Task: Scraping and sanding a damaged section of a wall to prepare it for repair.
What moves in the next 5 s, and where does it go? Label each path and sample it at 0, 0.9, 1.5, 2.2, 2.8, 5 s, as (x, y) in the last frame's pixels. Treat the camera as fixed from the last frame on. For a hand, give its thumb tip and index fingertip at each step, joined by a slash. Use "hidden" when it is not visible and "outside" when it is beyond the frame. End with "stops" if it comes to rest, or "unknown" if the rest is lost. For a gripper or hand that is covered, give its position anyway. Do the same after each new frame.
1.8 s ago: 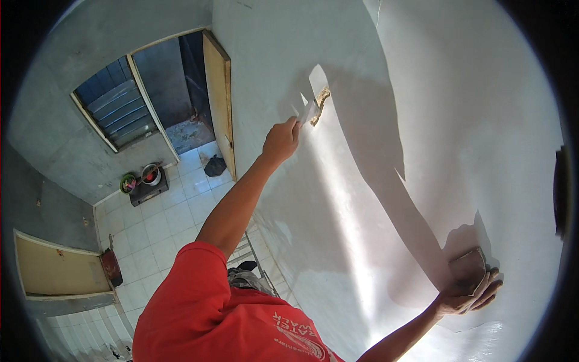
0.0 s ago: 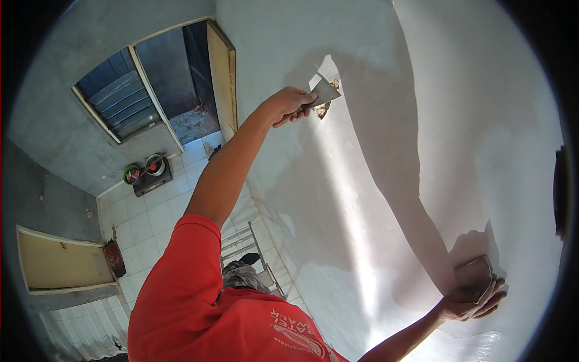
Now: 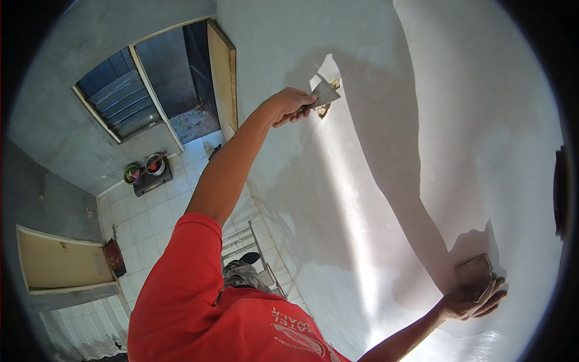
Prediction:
metal putty knife with orange handle: (318, 96) (314, 115) (321, 91) (321, 89) (301, 112) (274, 212)
folded piece of sandpaper: (474, 277) (478, 277) (475, 276) (474, 274) (474, 274) (373, 54)
left hand: (313, 103)/(306, 112) (311, 117)/(302, 127) (316, 92)/(310, 105) (318, 88)/(307, 102) (300, 113)/(290, 126) (271, 212)/(275, 221)
right hand: (484, 290)/(497, 283) (485, 288)/(497, 280) (484, 285)/(495, 279) (483, 286)/(495, 279) (485, 286)/(496, 278) (362, 77)/(360, 53)

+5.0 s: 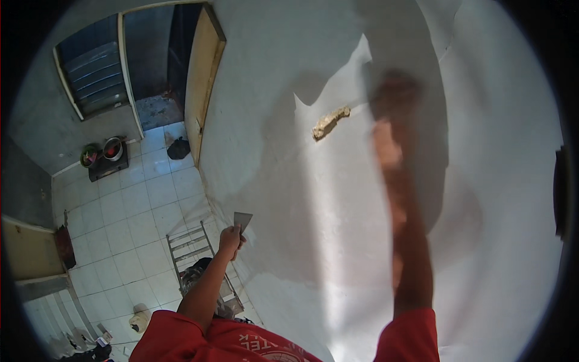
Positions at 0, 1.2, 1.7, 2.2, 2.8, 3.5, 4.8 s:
metal putty knife with orange handle: (241, 224) (248, 79) (276, 78) (297, 85) (310, 94) (307, 92) (302, 87)
folded piece of sandpaper: (396, 95) (486, 273) (476, 285) stops
left hand: (238, 223)/(241, 233) (262, 83)/(259, 71) (316, 83)/(317, 76) (332, 90)/(335, 87) (339, 93)/(340, 88) (337, 97)/(342, 98) (345, 98)/(347, 99)
right hand: (378, 115)/(383, 89) (482, 291)/(492, 281) (478, 301)/(486, 293) stops

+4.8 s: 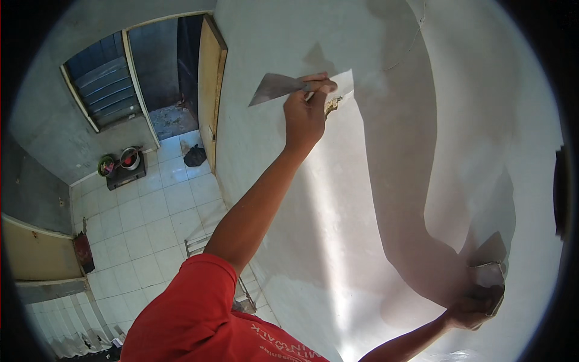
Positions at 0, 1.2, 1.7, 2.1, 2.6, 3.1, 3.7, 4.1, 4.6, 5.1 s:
metal putty knife with orange handle: (285, 86) (296, 109) (298, 97) (294, 79) (299, 80) (301, 72) (276, 75) (285, 80) (315, 70) (305, 105)
left hand: (329, 91)/(332, 92) (332, 104)/(337, 99) (332, 98)/(338, 96) (333, 87)/(335, 83) (333, 86)/(335, 82) (336, 91)/(334, 88) (317, 84)/(319, 84) (328, 90)/(329, 90) (332, 99)/(325, 96) (296, 130)/(293, 132)

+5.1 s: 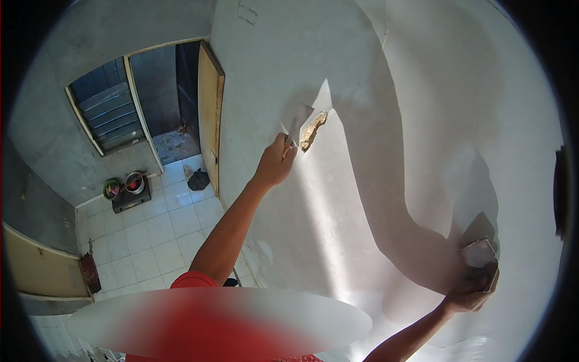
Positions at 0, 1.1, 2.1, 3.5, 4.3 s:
left hand: (290, 146)/(288, 149) (295, 136)/(288, 141) (296, 138)/(289, 144) (297, 128)/(287, 141) (292, 131)/(281, 148)

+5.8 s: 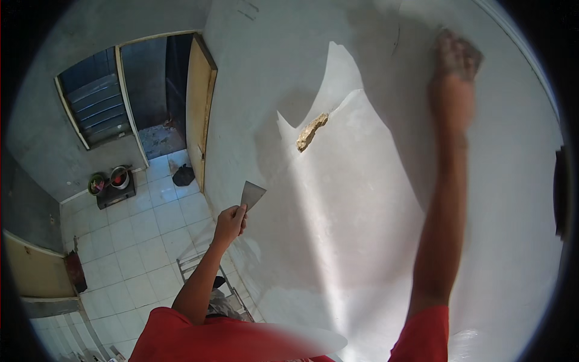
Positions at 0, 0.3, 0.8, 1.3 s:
metal putty knife with orange handle: (250, 198) (236, 213) (216, 219) (213, 213)
folded piece of sandpaper: (463, 56) (318, 129) (310, 143) (337, 110)
left hand: (242, 208)/(243, 223) (229, 218)/(231, 234) (211, 226)/(214, 236) (217, 227)/(220, 229)
right hand: (458, 81)/(453, 50) (322, 136)/(322, 117) (319, 139)/(316, 123) (345, 124)/(341, 102)

